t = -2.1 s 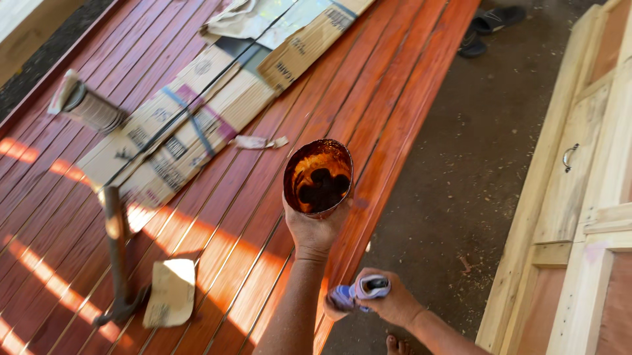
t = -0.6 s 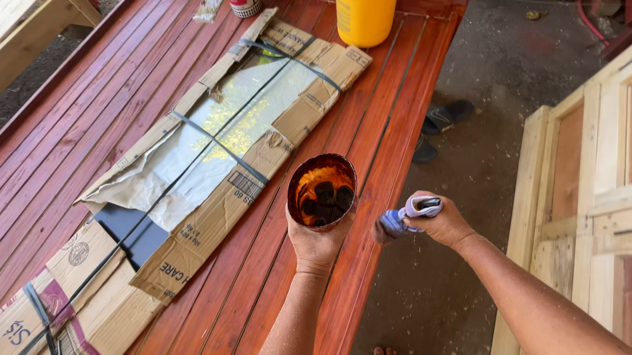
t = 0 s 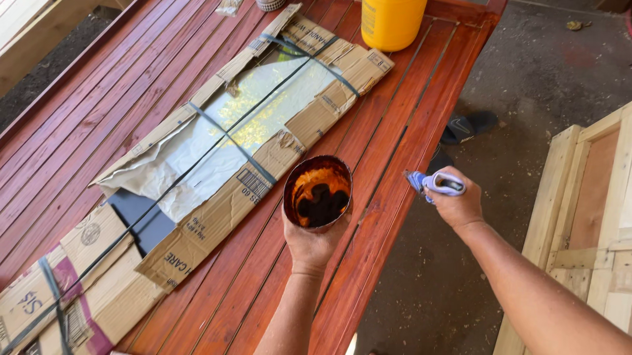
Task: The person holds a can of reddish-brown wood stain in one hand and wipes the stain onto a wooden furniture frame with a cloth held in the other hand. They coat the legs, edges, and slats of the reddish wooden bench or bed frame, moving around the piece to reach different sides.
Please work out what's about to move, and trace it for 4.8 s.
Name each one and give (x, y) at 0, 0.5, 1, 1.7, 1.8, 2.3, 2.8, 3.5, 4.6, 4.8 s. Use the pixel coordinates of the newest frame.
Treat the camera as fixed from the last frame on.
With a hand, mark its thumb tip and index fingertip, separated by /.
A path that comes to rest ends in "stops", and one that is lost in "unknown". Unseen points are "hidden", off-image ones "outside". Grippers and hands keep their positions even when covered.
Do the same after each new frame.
cut plastic container of wood stain: (318, 193) (303, 232) (291, 279) (301, 272) (312, 267) (372, 227) (380, 195) (412, 155) (400, 119) (402, 116)
brush wrapped in purple cloth: (431, 183) (379, 301) outside (383, 296) (400, 269) (405, 253) (401, 222) (479, 141) (459, 177) (443, 192)
left hand: (349, 207)/(311, 185) (335, 254)/(286, 226) (325, 309)/(278, 271) (333, 294)/(290, 263) (340, 290)/(299, 255) (394, 255)/(354, 211) (403, 223)/(372, 182) (439, 174)/(406, 136) (426, 137)/(403, 121) (428, 135)/(405, 118)
right hand: (426, 188)/(434, 181) (374, 304)/(379, 300) outside (373, 297)/(379, 291) (390, 270)/(400, 264) (394, 259)/(391, 247) (393, 220)/(388, 213) (497, 135)/(491, 135) (471, 174)/(459, 176) (454, 191)/(442, 190)

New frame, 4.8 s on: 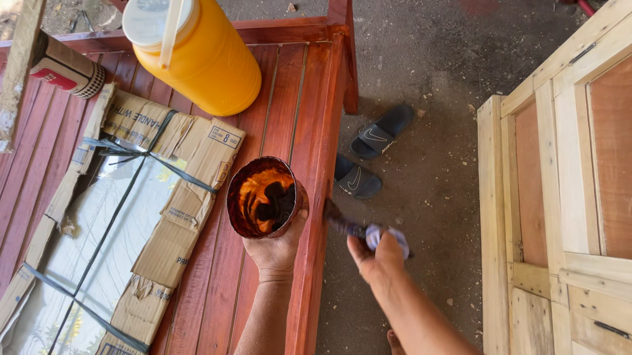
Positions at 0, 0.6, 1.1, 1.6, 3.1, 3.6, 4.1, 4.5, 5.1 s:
cut plastic container of wood stain: (264, 198) (263, 229) (254, 219) (265, 217) (247, 238) (255, 173) (256, 129) (270, 131) (271, 118)
brush wrapped in purple cloth: (368, 234) outside (379, 203) outside outside (367, 228) (386, 119) (371, 228) (370, 157)
left hand: (305, 211)/(272, 195) (302, 242)/(271, 224) (293, 233)/(257, 216) (303, 232)/(273, 215) (286, 252)/(255, 230) (296, 191)/(261, 169) (295, 144)/(260, 126) (309, 146)/(275, 129) (309, 132)/(274, 113)
right hand: (378, 229)/(367, 230) (404, 334)/(402, 336) (380, 198)/(373, 197) (397, 335)/(394, 334) (401, 338)/(400, 339) (373, 218)/(371, 218) (392, 119)/(382, 120) (380, 225)/(374, 227) (374, 148)/(375, 147)

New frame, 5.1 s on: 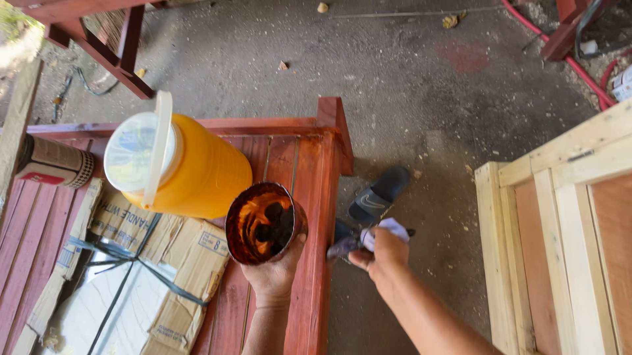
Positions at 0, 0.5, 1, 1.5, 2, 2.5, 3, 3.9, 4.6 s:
cut plastic container of wood stain: (263, 224) (261, 222) (271, 247) (275, 215) (278, 178) (282, 167) (270, 178) (221, 318) outside
brush wrapped in purple cloth: (368, 238) (375, 196) outside (369, 298) (380, 189) (384, 256) (343, 202) (332, 354) outside
left hand: (303, 236)/(266, 215) (302, 236)/(265, 215) (312, 265)/(274, 239) (309, 231)/(278, 206) (313, 190)/(278, 168) (317, 177)/(285, 159) (307, 191)/(271, 169) (266, 333)/(231, 308) outside
right hand: (372, 229)/(373, 227) (383, 192)/(378, 191) (391, 346)/(388, 345) (376, 286)/(373, 286) (386, 178)/(384, 180) (392, 239)/(387, 242) (336, 214)/(336, 204) outside outside

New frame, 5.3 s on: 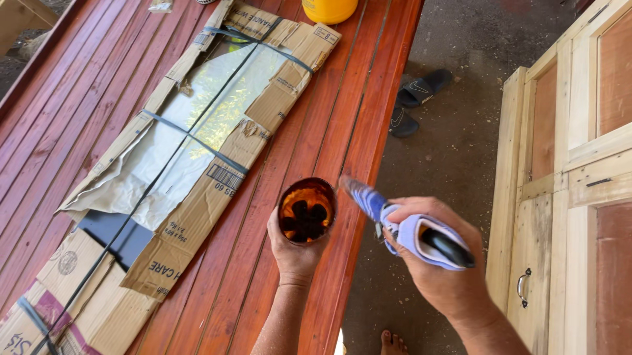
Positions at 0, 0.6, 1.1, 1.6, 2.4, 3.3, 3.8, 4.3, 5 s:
cut plastic container of wood stain: (306, 211) (311, 242) (307, 239) (301, 229) (297, 269) (298, 229) (301, 245) (294, 250) (298, 216)
brush wrapped in purple cloth: (403, 225) (326, 284) (424, 224) (397, 248) outside (404, 236) outside outside (411, 208)
left hand: (327, 225)/(284, 202) (335, 265)/(294, 228) (334, 258)/(295, 231) (331, 250)/(303, 227) (331, 291)/(302, 266) (328, 249)/(299, 226) (332, 268)/(304, 244) (325, 270)/(298, 247) (330, 232)/(301, 210)
right hand: (385, 231)/(392, 215) (311, 285)/(307, 278) (446, 227)/(440, 221) (410, 249)/(399, 250) outside (410, 240)/(400, 239) outside/(378, 353) (375, 343)/(374, 339) (419, 202)/(411, 203)

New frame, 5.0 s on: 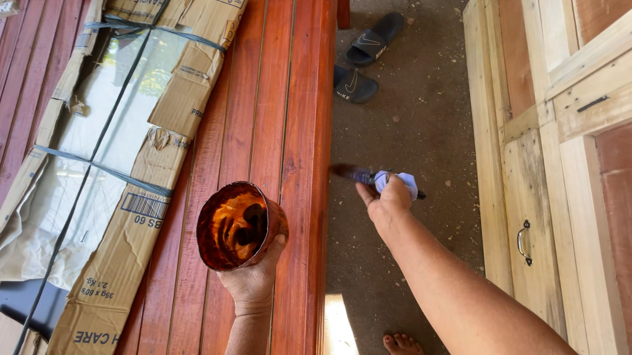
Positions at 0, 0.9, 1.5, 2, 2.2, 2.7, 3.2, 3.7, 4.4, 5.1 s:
cut plastic container of wood stain: (237, 227) (230, 261) (234, 177) (233, 169) (240, 176) (240, 212) (231, 185) (222, 150) (222, 203) (207, 275)
brush wrapped in purple cloth: (379, 180) outside (368, 180) (373, 175) (371, 238) outside (361, 309) (371, 126) (372, 246) outside
left hand: (280, 237)/(241, 219) (277, 276)/(234, 253) (277, 189)/(238, 172) (276, 182)/(241, 166) (282, 189)/(244, 172) (287, 227)/(245, 208) (276, 197)/(231, 180) (266, 162)/(222, 144) (271, 215)/(227, 196) (261, 292)/(216, 267)
right hand: (386, 171)/(378, 174) (388, 341)/(391, 336) (371, 174)/(368, 175) (379, 173)/(373, 172) (377, 233)/(369, 234) (369, 288)/(389, 276) (379, 279)/(374, 274) (371, 118)/(371, 116) (380, 240)/(372, 243) (379, 352)/(380, 350)

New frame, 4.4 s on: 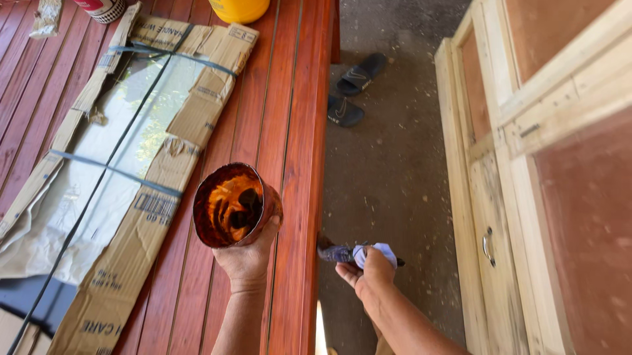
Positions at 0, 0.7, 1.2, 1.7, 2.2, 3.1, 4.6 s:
cut plastic container of wood stain: (233, 206) (218, 268) (217, 220) (219, 218) (196, 286) outside outside
brush wrapped in purple cloth: (358, 254) outside (361, 214) (359, 130) (322, 277) outside (294, 253)
left hand: (275, 217)/(237, 201) (264, 284)/(225, 263) (261, 231)/(219, 216) (260, 228)/(224, 215) (244, 298)/(204, 281) outside outside
right hand: (366, 249)/(359, 251) (365, 354)/(366, 354) (363, 204)/(361, 204) (354, 129)/(361, 124) (319, 282)/(321, 276) outside (291, 254)/(291, 253)

